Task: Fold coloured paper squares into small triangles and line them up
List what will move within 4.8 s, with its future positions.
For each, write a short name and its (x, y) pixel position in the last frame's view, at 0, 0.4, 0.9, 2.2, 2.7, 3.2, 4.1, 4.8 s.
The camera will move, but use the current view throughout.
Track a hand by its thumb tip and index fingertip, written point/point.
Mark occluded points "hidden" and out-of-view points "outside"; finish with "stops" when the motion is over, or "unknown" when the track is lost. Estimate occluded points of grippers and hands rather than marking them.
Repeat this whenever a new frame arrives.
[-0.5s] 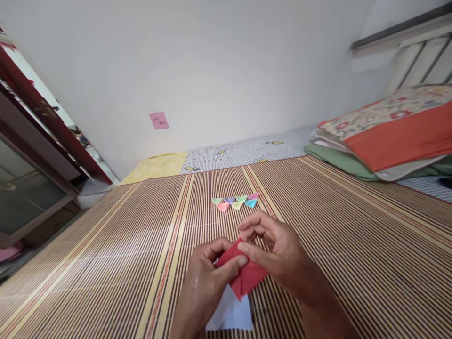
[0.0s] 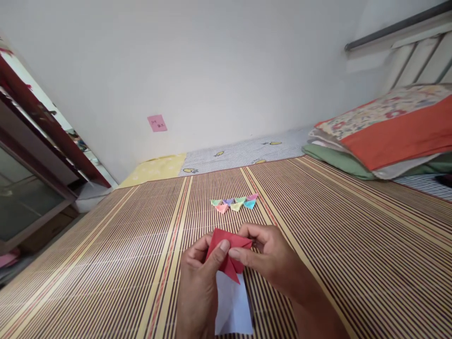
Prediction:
red folded paper: (230, 252) (228, 253) (240, 263) (239, 254) (254, 258) (231, 229) (243, 233) (237, 234)
left hand: (229, 240)/(229, 247) (229, 240)/(227, 246) (247, 249)/(241, 265) (239, 244)/(240, 248) (249, 253)/(241, 264) (230, 235)/(225, 229) (247, 241)/(241, 239) (244, 238)/(238, 236)
right hand: (230, 252)/(239, 257) (234, 240)/(245, 257) (237, 246)/(240, 252) (237, 245)/(249, 255) (257, 222)/(260, 233) (232, 232)/(232, 231) (247, 237)/(249, 247) (245, 236)/(249, 243)

